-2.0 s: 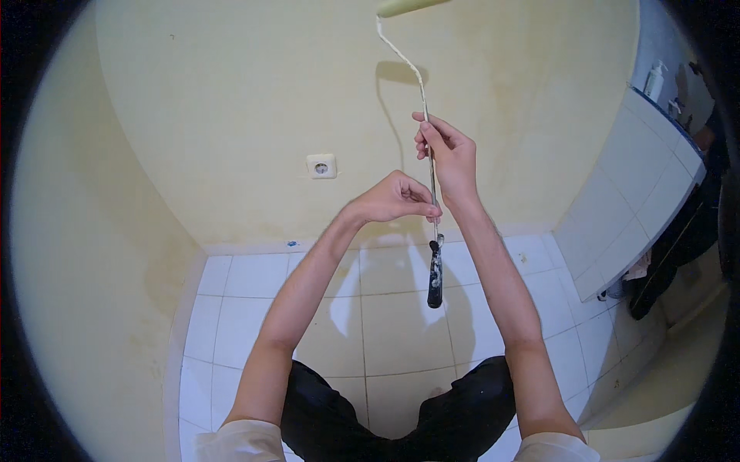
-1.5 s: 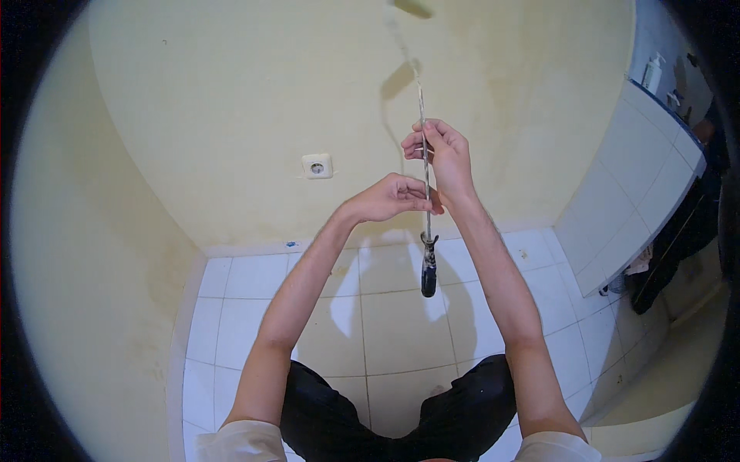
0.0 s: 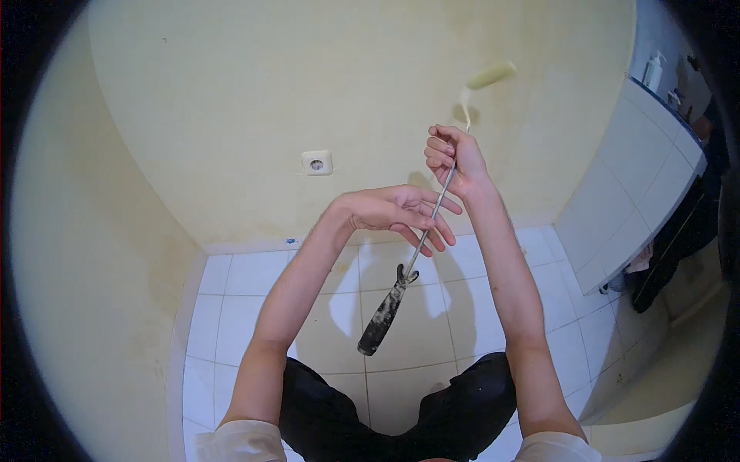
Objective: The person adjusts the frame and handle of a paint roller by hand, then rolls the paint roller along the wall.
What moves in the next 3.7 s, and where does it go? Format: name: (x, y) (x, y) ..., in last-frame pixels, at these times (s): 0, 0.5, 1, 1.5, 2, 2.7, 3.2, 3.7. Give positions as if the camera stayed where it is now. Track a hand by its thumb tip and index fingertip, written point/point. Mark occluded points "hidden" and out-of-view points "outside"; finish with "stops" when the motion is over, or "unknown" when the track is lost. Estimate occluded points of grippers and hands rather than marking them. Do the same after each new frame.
long-handled paint roller: (443, 194) (451, 193) (452, 190) (459, 183) (451, 191) (454, 195) (445, 189) (429, 174)
left hand: (443, 222)/(457, 221) (446, 242)/(455, 237) (451, 224)/(451, 229) (446, 240)/(454, 234) (453, 226)/(462, 216) (442, 240)/(456, 235) (448, 203)/(446, 205) (440, 208)/(424, 204)
right hand: (439, 126)/(436, 133) (429, 128)/(426, 136) (433, 126)/(428, 135) (446, 120)/(447, 129) (433, 130)/(452, 147) (447, 124)/(462, 141) (433, 140)/(435, 145) (418, 145)/(418, 141)

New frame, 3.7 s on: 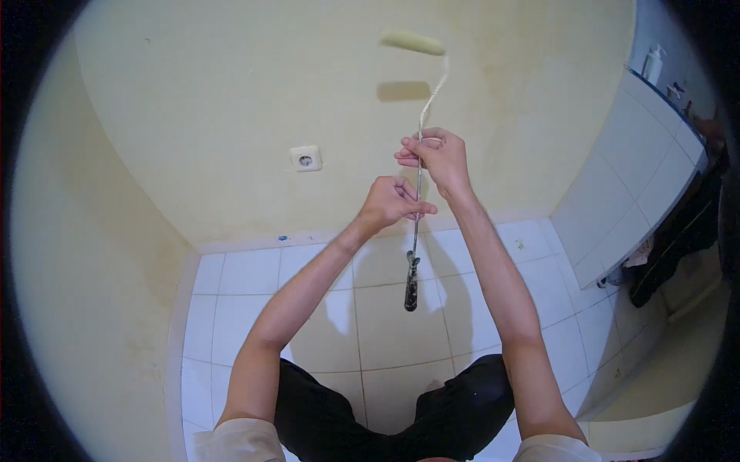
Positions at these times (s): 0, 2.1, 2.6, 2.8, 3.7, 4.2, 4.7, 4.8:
long-handled paint roller: (420, 171) (418, 186) (412, 195) (414, 214) (421, 206) (408, 233) (402, 195) (393, 207)
left hand: (432, 206)/(415, 202) (420, 196)/(426, 200) (416, 203)/(420, 207) (419, 221)/(421, 224) (425, 213)/(428, 214) (419, 243)/(414, 242) (406, 208)/(407, 203) (397, 221)/(397, 217)
right hand: (408, 139)/(409, 136) (413, 145)/(408, 147) (403, 157)/(398, 164) (409, 176)/(405, 181) (410, 167)/(407, 178) (403, 195)/(399, 202) (405, 158)/(399, 164) (396, 174)/(391, 180)

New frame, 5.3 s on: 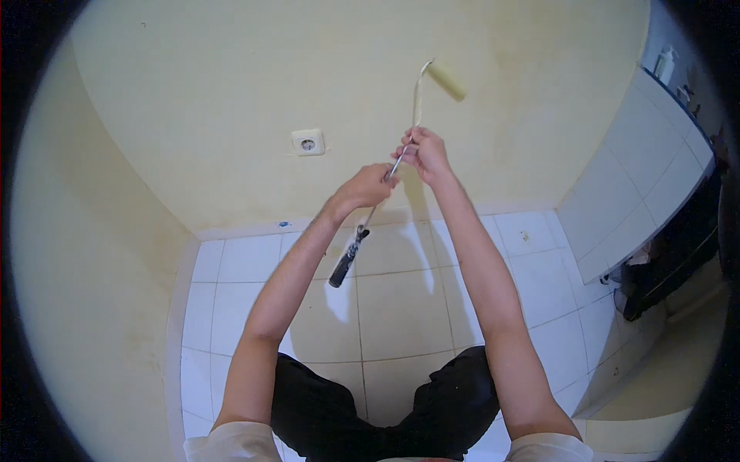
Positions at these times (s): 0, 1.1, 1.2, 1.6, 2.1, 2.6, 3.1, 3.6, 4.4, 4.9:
long-handled paint roller: (393, 171) (387, 225) (388, 208) (392, 177) (396, 174) (401, 169) (400, 165) (396, 182) (398, 182) (391, 180)
left hand: (397, 179)/(392, 185) (378, 249)/(381, 250) (381, 240)/(383, 242) (401, 210)/(402, 219) (393, 183)/(402, 189) (404, 179)/(414, 183) (400, 173)/(409, 177) (399, 163)/(410, 173) (402, 155)/(415, 167) (399, 152)/(412, 161)
right hand: (412, 132)/(405, 137) (401, 194)/(393, 201) (400, 188)/(393, 192) (391, 151)/(387, 147) (415, 138)/(412, 135) (409, 139)/(405, 137) (408, 141)/(397, 137) (399, 145)/(394, 141) (403, 147)/(402, 145) (408, 139)/(404, 147)

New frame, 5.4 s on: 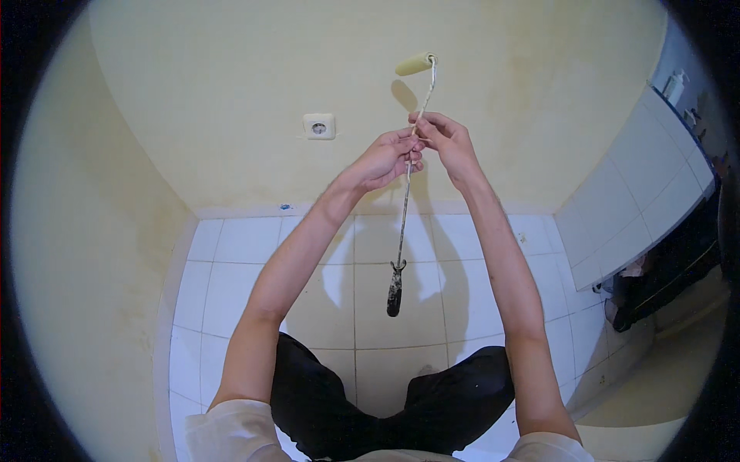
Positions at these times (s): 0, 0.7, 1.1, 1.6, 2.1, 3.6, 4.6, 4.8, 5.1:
long-handled paint roller: (408, 179) (385, 158) (392, 143) (382, 138) (409, 85) (428, 196) (380, 260) (379, 266) (385, 268)
left hand: (418, 139)/(429, 138) (383, 102)/(395, 103) (382, 95)/(383, 97) (375, 87)/(375, 87) (395, 91)/(387, 67) (404, 119)/(407, 105) (350, 253)/(352, 243) (361, 259)/(366, 251) (372, 282)/(373, 273)
right hand: (420, 123)/(415, 122) (470, 106)/(427, 111) (400, 172)/(387, 163) (396, 250)/(394, 249) (414, 169)/(424, 185) (409, 260)/(413, 275) (383, 312)/(388, 323) stops

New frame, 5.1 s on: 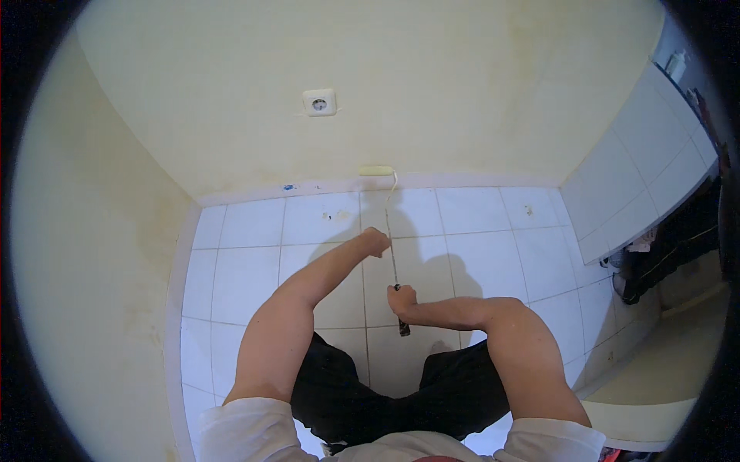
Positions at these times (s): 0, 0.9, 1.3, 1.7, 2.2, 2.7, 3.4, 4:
long-handled paint roller: (391, 243) (389, 245) (392, 229) (388, 193) (379, 170) (381, 166) (379, 80) (382, 96)
left hand: (379, 258)/(380, 249) (384, 265)/(386, 256) (390, 256)/(389, 242) (398, 218)/(385, 207) (388, 185)/(376, 185) (395, 189)/(394, 170) (362, 155)/(381, 163) (401, 202)/(391, 207)
right hand: (390, 287)/(397, 298) (391, 287)/(396, 299) (392, 277)/(396, 290) (384, 263)/(390, 271) (373, 277)/(378, 281) (375, 267)/(383, 274) (366, 207)/(368, 212) (380, 222)/(378, 216)

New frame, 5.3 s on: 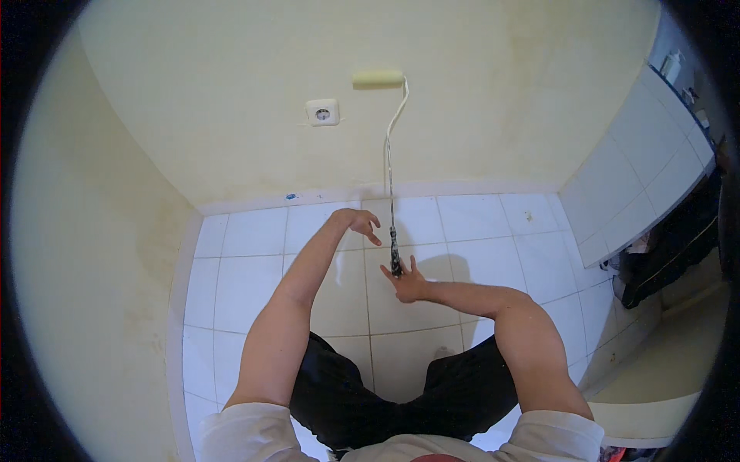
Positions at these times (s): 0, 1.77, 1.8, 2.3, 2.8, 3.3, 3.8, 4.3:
long-handled paint roller: (390, 173) (389, 99) (391, 99) (381, 90) (391, 105) (386, 88) (388, 89) (385, 109)
left hand: (378, 248)/(377, 226) (405, 176)/(403, 180) (406, 175)/(403, 180) (396, 161)/(394, 171) (411, 173)/(412, 180) (392, 154)/(402, 161) (391, 148)/(398, 159) (389, 169)/(393, 182)
right hand: (400, 292)/(385, 266) (394, 222)/(386, 206) (396, 222)/(389, 207) (388, 208)/(384, 202) (393, 196)/(394, 205) (393, 199)/(388, 199) (392, 211)/(382, 213) (390, 210)/(381, 208)

